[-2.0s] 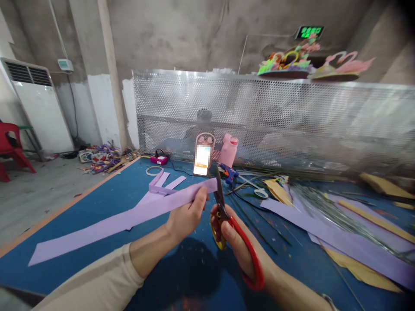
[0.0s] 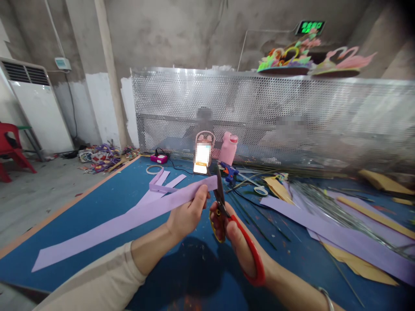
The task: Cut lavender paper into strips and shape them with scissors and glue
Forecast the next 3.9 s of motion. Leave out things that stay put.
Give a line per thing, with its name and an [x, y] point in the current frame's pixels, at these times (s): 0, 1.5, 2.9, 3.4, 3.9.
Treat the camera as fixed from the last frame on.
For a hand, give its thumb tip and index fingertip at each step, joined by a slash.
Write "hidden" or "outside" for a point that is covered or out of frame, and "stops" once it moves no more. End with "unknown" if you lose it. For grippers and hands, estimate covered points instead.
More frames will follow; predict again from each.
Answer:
right hand: [230, 221]/[211, 212] [224, 213]/[215, 215] [227, 219]/[207, 209] [222, 214]/[210, 215] [220, 214]/[211, 216]

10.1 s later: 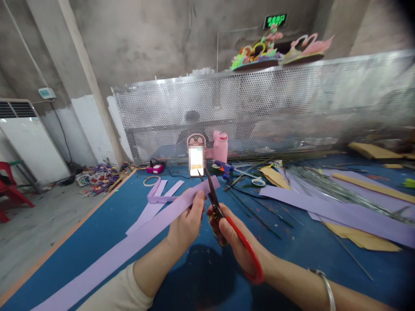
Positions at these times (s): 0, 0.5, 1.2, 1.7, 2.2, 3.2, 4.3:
long lavender paper strip: [128, 246] [127, 245] [123, 240] [128, 243] [128, 242] [130, 231] [136, 230]

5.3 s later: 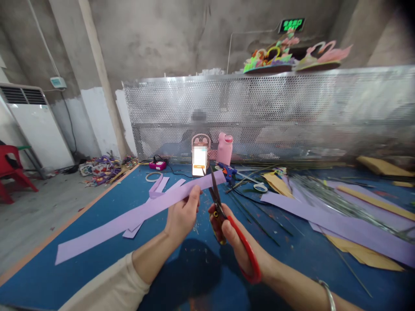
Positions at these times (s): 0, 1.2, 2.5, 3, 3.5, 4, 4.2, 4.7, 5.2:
long lavender paper strip: [144, 212] [147, 220] [146, 222] [145, 223] [147, 223] [146, 220] [156, 212] [150, 218] [151, 217]

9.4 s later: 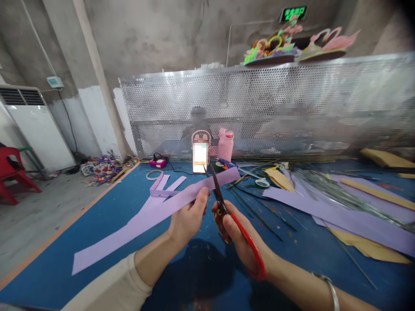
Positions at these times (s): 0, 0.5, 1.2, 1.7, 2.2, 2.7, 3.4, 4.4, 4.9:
left hand: [204, 187]/[203, 210] [203, 186]/[202, 209] [199, 184]/[202, 201] [202, 186]/[201, 208] [203, 187]/[202, 209] [203, 185]/[202, 208] [200, 185]/[201, 205] [203, 187]/[205, 207] [204, 187]/[204, 208]

